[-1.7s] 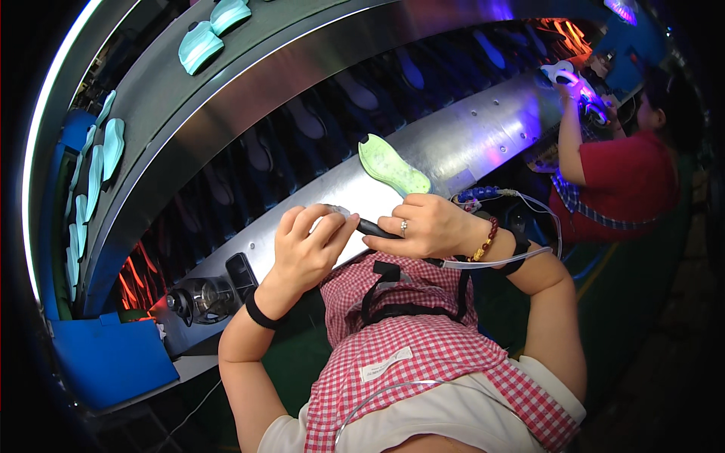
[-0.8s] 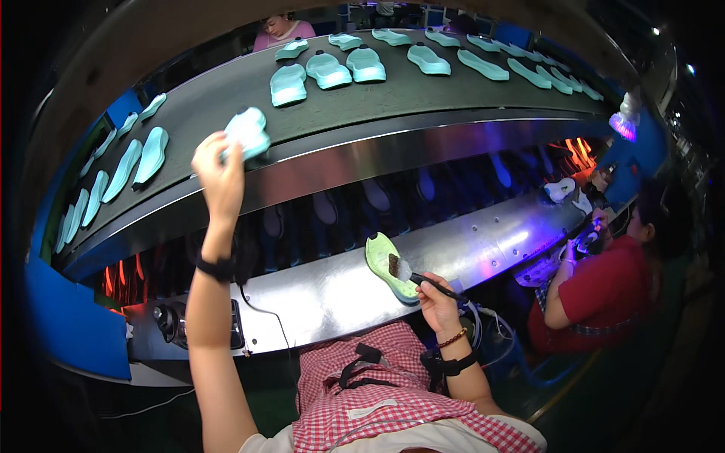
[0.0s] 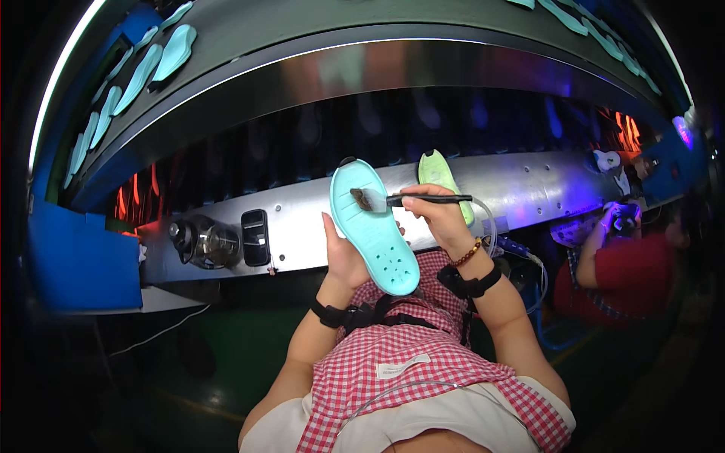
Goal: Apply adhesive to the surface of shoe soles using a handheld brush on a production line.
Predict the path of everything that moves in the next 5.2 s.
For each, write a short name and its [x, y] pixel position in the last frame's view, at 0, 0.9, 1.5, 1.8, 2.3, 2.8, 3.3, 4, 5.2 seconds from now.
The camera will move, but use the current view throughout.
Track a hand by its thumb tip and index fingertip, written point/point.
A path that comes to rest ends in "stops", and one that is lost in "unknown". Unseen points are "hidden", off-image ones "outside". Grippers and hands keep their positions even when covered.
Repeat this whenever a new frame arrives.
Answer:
black-handled glue brush with tube: [404, 200] [393, 202] [398, 207] [399, 234] [410, 223] [409, 253] [411, 248] [424, 264] [419, 262]
turquoise shoe sole: [374, 228] [375, 231] [359, 221] [331, 212] [312, 195] [376, 183] [398, 224] [359, 224] [314, 213]
left hand: [323, 216]/[382, 202] [330, 211]/[378, 198] [309, 207]/[357, 187] [285, 208]/[338, 179] [273, 201]/[328, 162] [335, 195]/[372, 191] [366, 211]/[384, 216] [285, 201]/[325, 205] [254, 206]/[318, 167]
right hand: [407, 203]/[403, 191] [389, 208]/[383, 197] [397, 229]/[388, 215] [400, 240]/[391, 225] [411, 230]/[402, 219] [408, 266]/[397, 252] [417, 259]/[403, 251] [429, 277]/[420, 264] [416, 266]/[406, 254]

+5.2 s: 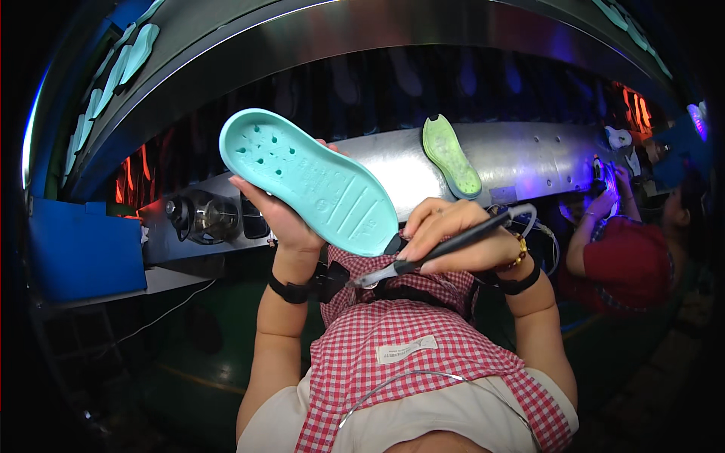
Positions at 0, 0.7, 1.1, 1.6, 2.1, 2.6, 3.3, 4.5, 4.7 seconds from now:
black-handled glue brush with tube: [428, 256] [404, 232] [405, 247] [426, 233] [435, 219] [415, 241] [573, 175] [619, 224] [622, 228]
turquoise shoe sole: [312, 183] [336, 140] [344, 134] [400, 199] [388, 189] [364, 166] outside outside [188, 2]
left hand: [228, 185]/[304, 134] [285, 165]/[341, 136] [282, 145]/[341, 126] [368, 177]/[391, 189] [351, 174]/[384, 179] [294, 180]/[336, 172] unknown
right hand: [424, 260]/[413, 246] [404, 243]/[391, 227] [408, 262]/[398, 247] [435, 245]/[419, 241] [442, 239]/[427, 226] [406, 251]/[393, 229] [580, 175]/[564, 165] [620, 228]/[618, 215] [623, 230]/[621, 220]

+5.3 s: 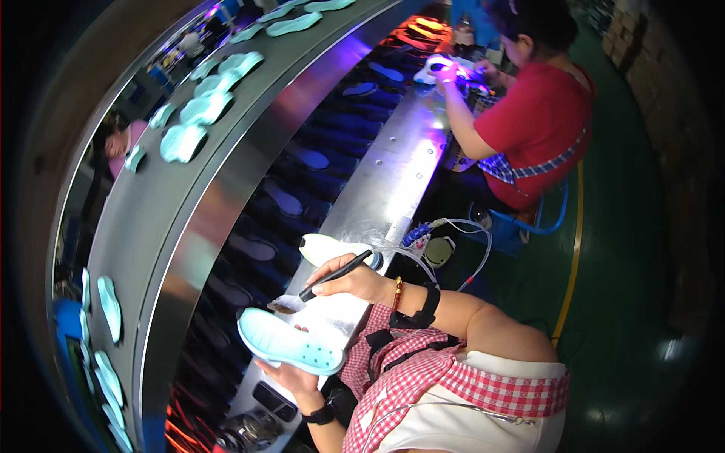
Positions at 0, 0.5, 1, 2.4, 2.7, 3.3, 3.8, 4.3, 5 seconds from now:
black-handled glue brush with tube: [322, 284] [256, 340] [278, 378] [275, 372] [263, 376] [270, 385] [264, 375] [257, 372] [264, 374]
turquoise shoe sole: [289, 343] [289, 351] [281, 363] [241, 368] [251, 341] [291, 353] [278, 365] [283, 365] [259, 367]
left hand: [259, 358]/[277, 326] [245, 372]/[257, 347] [238, 384]/[249, 359] [210, 401]/[210, 365] [233, 384]/[239, 361] [248, 380]/[263, 364] [233, 399]/[249, 383] [233, 386]/[245, 360] [220, 398]/[222, 368]
right hand: [318, 291]/[310, 284] [254, 342]/[252, 338] [281, 385]/[277, 381] [277, 377]/[267, 374] [266, 378]/[260, 374] [277, 387]/[268, 388] [273, 379]/[261, 377] [262, 377]/[255, 372] [273, 380]/[261, 376]

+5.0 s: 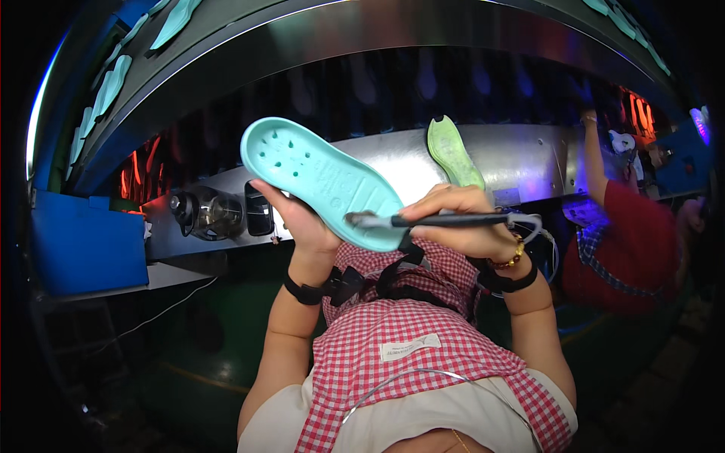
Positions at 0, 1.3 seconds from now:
black-handled glue brush with tube: [419, 221] [417, 256]
turquoise shoe sole: [324, 183] [360, 130]
left hand: [251, 189]/[304, 146] [316, 147]/[366, 135]
right hand: [421, 239]/[411, 220] [418, 263]/[405, 248]

